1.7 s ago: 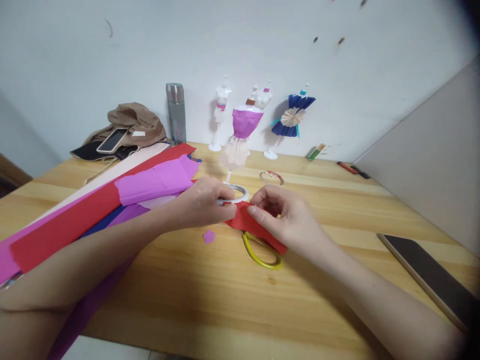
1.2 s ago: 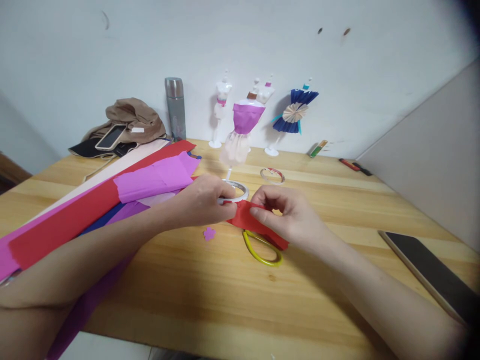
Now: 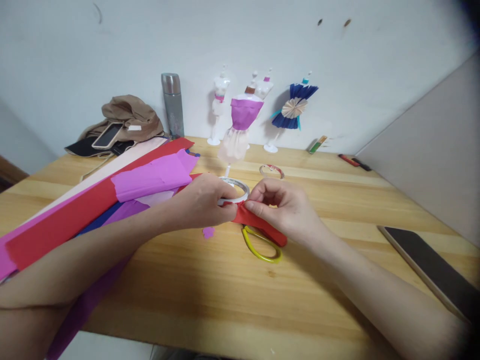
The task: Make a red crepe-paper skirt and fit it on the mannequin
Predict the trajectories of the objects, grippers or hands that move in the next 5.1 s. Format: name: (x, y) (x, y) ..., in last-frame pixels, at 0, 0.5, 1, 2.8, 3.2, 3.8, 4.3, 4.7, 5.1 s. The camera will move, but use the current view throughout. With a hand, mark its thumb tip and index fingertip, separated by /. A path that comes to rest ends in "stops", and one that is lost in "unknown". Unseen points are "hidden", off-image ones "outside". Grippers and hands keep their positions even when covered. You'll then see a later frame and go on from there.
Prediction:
red crepe-paper skirt piece: (251, 219) (254, 220) (256, 217) (251, 209) (254, 216) (245, 221) (243, 221) (240, 218) (240, 218)
white tape roll: (235, 190) (235, 189) (236, 189) (234, 190) (233, 194) (234, 199) stops
right hand: (241, 203)/(253, 206) (237, 205)/(255, 205) (242, 200)/(256, 201) (260, 208)/(265, 210) (267, 213)/(275, 217) (250, 222)/(258, 222) (241, 209)/(252, 218) (243, 214)/(250, 218) (240, 215)/(249, 220)

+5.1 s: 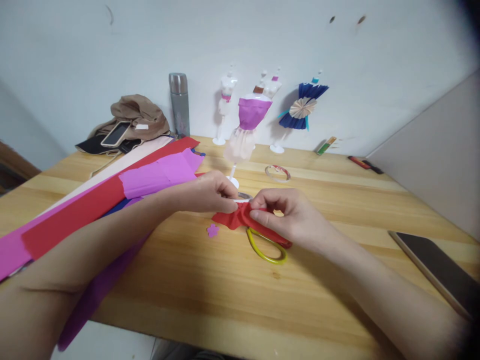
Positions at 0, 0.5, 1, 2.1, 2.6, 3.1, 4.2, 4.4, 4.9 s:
red crepe-paper skirt piece: (246, 217) (247, 216) (248, 215) (290, 175) (291, 156) (292, 156) (245, 202) (244, 199) (226, 180)
white tape roll: (241, 197) (240, 192) (242, 195) (261, 151) (259, 144) (257, 145) hidden hidden (192, 179)
left hand: (233, 210)/(220, 212) (232, 207)/(219, 210) (234, 209)/(225, 216) (253, 192)/(245, 207) (243, 211)/(242, 209) (245, 203)/(242, 203) (244, 190)/(225, 200) (234, 191)/(220, 199) (220, 169)/(216, 173)
right hand: (246, 215)/(255, 220) (245, 211)/(254, 213) (244, 208)/(256, 211) (285, 165)/(293, 164) (285, 146)/(287, 147) (287, 144)/(287, 147) (238, 191)/(243, 195) (235, 188)/(234, 190) (259, 181)/(238, 167)

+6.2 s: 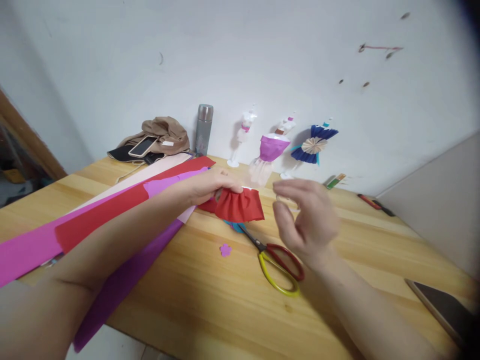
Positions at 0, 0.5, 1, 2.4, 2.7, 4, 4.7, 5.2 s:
red crepe-paper skirt piece: (240, 206) (244, 215) (246, 211) (251, 213) (255, 216) (254, 211) (252, 211) (251, 209)
white tape roll: (218, 195) (231, 192) (243, 189) hidden (246, 191) stops
left hand: (244, 193)/(232, 195) (237, 206)/(230, 211) (235, 200)/(232, 205) unknown
right hand: (274, 203)/(267, 196) (258, 189)/(249, 194) (256, 210)/(267, 218) (250, 204)/(257, 212) (249, 202)/(256, 212) (258, 197)/(261, 208) (252, 203)/(259, 206) (251, 203)/(262, 206)

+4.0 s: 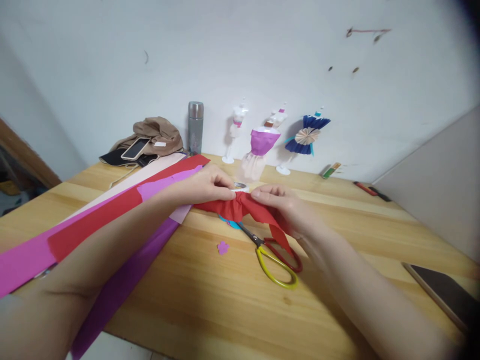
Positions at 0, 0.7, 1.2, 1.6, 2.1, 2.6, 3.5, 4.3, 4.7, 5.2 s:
red crepe-paper skirt piece: (246, 208) (244, 208) (242, 205) (242, 207) (243, 214) (262, 187) (256, 190) (242, 223) (240, 221) (239, 214)
white tape roll: (238, 186) (239, 188) (240, 188) (241, 190) (237, 195) hidden hidden (246, 200) (243, 201) (239, 193)
left hand: (233, 197)/(224, 204) (234, 200)/(227, 207) (234, 199)/(229, 208) (236, 202)/(232, 211) (234, 204)/(229, 214) (240, 170)/(224, 189) (262, 200)/(249, 211) (247, 209)/(222, 206) (243, 209)/(220, 213) (237, 202)/(220, 211)
right hand: (248, 194)/(253, 205) (243, 200)/(251, 203) (242, 200)/(253, 202) (242, 200)/(254, 202) (241, 207)/(244, 202) (261, 181)/(263, 183) (258, 182)/(260, 184) (244, 209)/(242, 211) (244, 212)/(236, 206) (248, 205)/(257, 207)

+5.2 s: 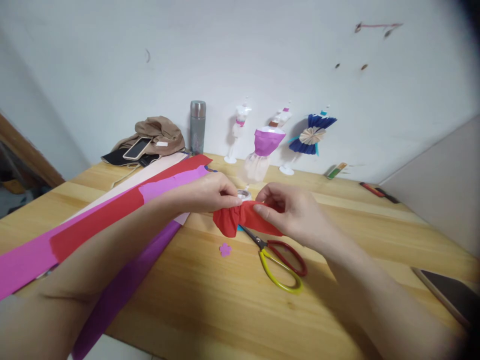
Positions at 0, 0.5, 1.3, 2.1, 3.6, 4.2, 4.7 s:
white tape roll: (242, 195) (243, 194) (240, 190) stops
right hand: (251, 207)/(261, 209) (252, 210)/(255, 215) (245, 206)/(252, 215) (249, 206)/(249, 212) (245, 202)/(253, 209) (248, 200)/(261, 210) (250, 204)/(255, 208)

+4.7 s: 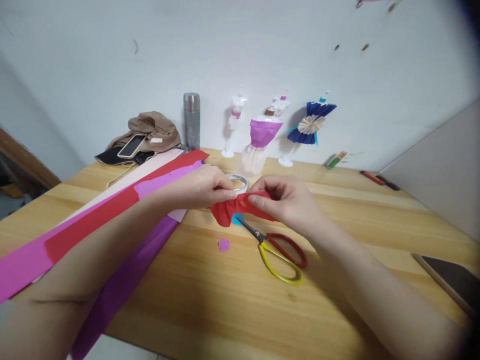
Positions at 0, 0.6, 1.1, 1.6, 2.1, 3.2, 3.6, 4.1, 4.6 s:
red crepe-paper skirt piece: (241, 206) (239, 206) (236, 207) (236, 207) (238, 205) (240, 200) (267, 173) (253, 181) (252, 187)
white tape roll: (236, 183) (237, 183) (238, 184) (236, 183) (236, 182) (237, 162) (238, 155) hidden hidden
right hand: (246, 198)/(251, 202) (244, 199)/(247, 203) (240, 196)/(254, 200) (240, 195)/(254, 200) (239, 194)/(255, 199) (246, 189)/(248, 190) (271, 167)/(276, 174) (264, 172)/(264, 176) (260, 174)/(260, 175)

